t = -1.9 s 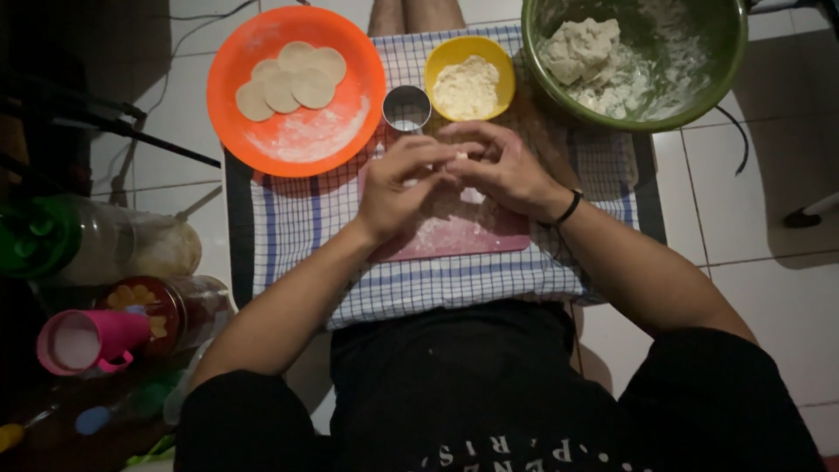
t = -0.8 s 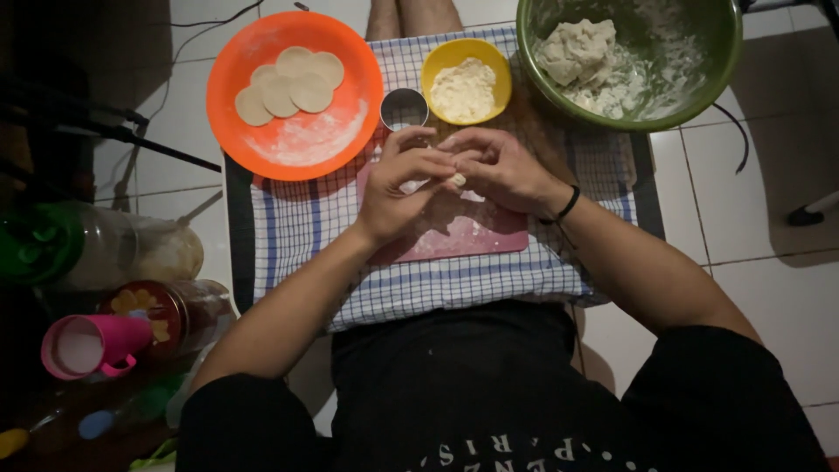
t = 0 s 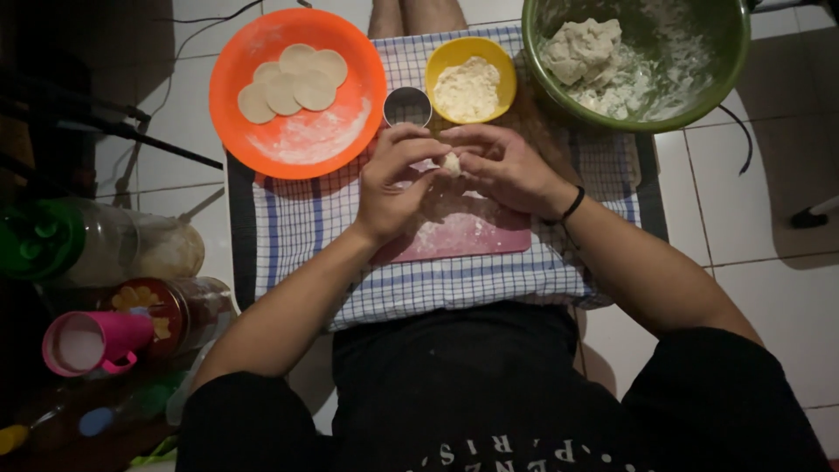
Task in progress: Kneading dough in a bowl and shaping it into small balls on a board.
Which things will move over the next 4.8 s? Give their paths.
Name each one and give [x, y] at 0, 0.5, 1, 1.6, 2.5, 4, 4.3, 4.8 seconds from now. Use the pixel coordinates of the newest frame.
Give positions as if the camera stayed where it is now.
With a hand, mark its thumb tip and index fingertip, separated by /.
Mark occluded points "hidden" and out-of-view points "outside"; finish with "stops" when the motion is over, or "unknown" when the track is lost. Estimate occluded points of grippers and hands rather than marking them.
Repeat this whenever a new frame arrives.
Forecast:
right hand: [462, 157]/[451, 133] [451, 159]/[447, 156] [448, 165]/[448, 161] [455, 168]/[448, 153] [468, 144]/[445, 152] [450, 162]/[447, 160] [450, 172]/[443, 165] [455, 152]/[438, 150]

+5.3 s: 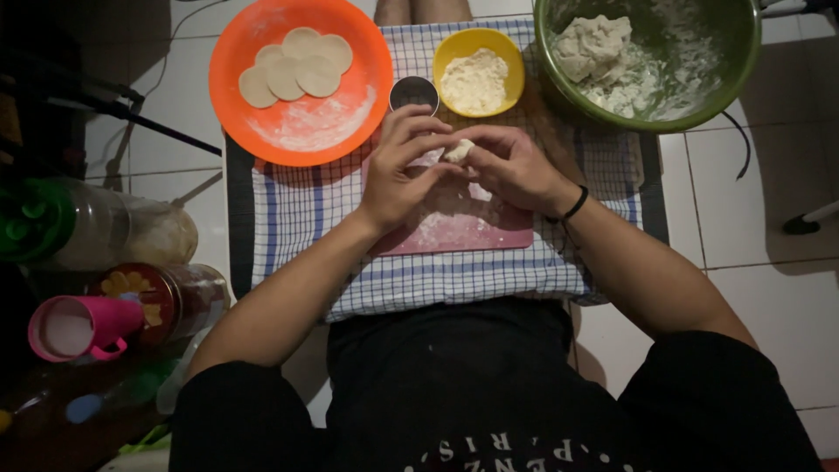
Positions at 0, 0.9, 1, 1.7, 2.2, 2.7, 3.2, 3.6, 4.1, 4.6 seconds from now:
small piece of white dough: [458, 152] hidden hidden hidden hidden [444, 173] [451, 140] [436, 146] [439, 145] [448, 161]
left hand: [463, 168]/[457, 139] [446, 143]/[436, 163] [436, 138]/[427, 172] [430, 139]/[421, 171] [429, 135]/[420, 169] [420, 124]/[419, 162] [434, 136]/[432, 146] [454, 159]/[442, 141] [449, 160]/[447, 134] [451, 180]/[452, 155]
right hand: [470, 153]/[453, 142] [470, 136]/[456, 140] [471, 135]/[454, 142] [457, 162]/[465, 190] [462, 168]/[481, 200] [446, 186]/[434, 172] [456, 165]/[443, 122] [463, 173]/[449, 111] [484, 157]/[473, 109] [481, 123]/[482, 122]

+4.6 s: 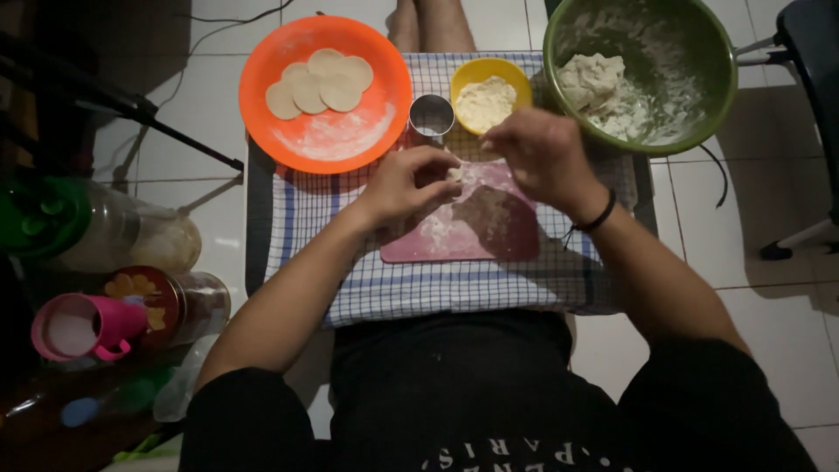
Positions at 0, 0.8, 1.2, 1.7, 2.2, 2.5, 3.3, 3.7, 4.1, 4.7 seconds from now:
right hand: [486, 139]/[488, 139] [492, 148]/[494, 149] [646, 42]/[654, 59] [659, 60]/[654, 64] [632, 75]/[623, 79] [602, 93]/[617, 95] [617, 95]/[613, 90] [631, 73]/[637, 69] [478, 119]/[472, 104] [471, 102]/[464, 104]

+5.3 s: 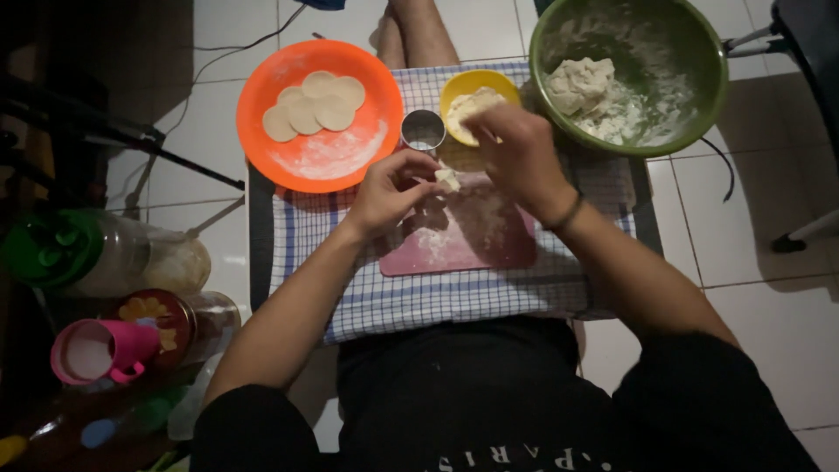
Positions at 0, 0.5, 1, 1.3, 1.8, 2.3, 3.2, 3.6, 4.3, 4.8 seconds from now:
small piece of white dough: [447, 180] [468, 187] [490, 194] [492, 187] [479, 199] [468, 211] [468, 211] [468, 211] hidden hidden
left hand: [449, 193]/[446, 167] [449, 195]/[458, 180] [441, 185]/[440, 182] [443, 189]/[442, 185] [443, 189]/[443, 186] [445, 203]/[439, 203] [445, 192]/[443, 190] stops
right hand: [471, 123]/[465, 124] [472, 192]/[455, 180] [490, 205]/[478, 184] [492, 191]/[483, 176] [472, 207]/[467, 207] [473, 132]/[473, 119] [486, 164]/[480, 164] [491, 204]/[487, 204] [472, 225]/[454, 211] [463, 208]/[453, 196]

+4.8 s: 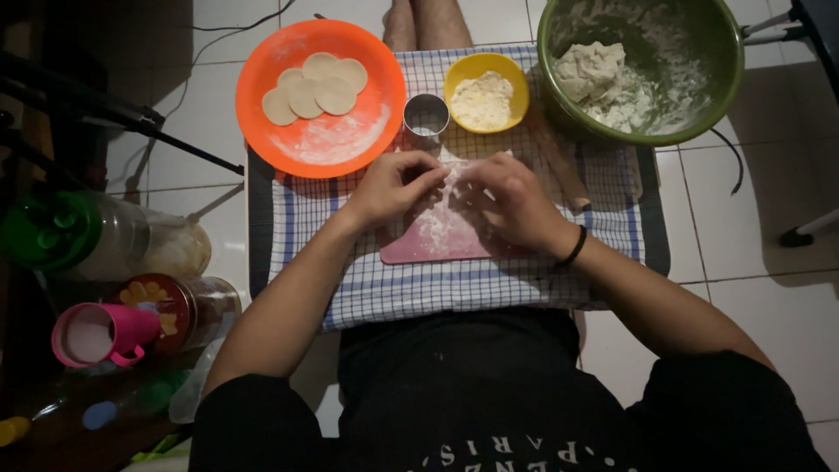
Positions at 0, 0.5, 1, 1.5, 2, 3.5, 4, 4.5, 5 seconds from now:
small piece of white dough: hidden hidden [462, 198] [472, 182] [469, 190] hidden [462, 186] [471, 168] [473, 162]
right hand: [464, 199]/[455, 186] [466, 202]/[459, 185] [474, 211]/[470, 208] [472, 191]/[462, 182] [470, 193]/[451, 181] [463, 199]/[490, 231] [459, 199]/[444, 185] [474, 165]/[451, 141] [474, 159]/[458, 155]

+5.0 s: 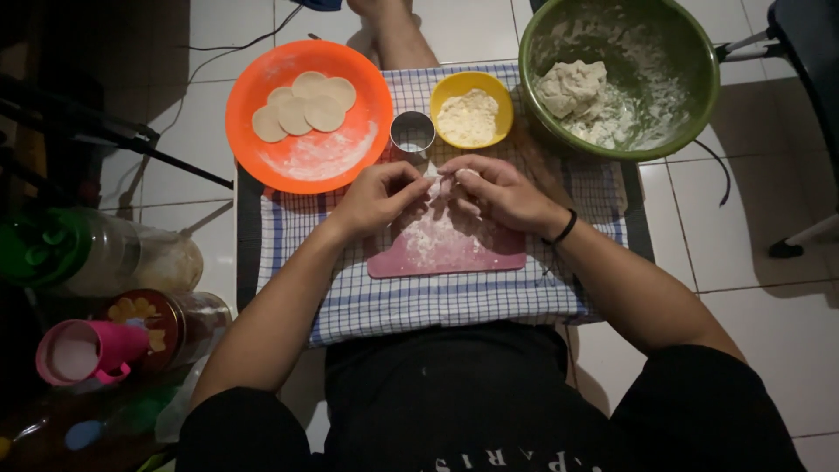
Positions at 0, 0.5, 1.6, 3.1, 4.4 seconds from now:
right hand: [464, 170]/[447, 167] [459, 178]/[441, 176] [450, 191]/[436, 172] [463, 170]/[458, 186] [451, 194]/[440, 178]

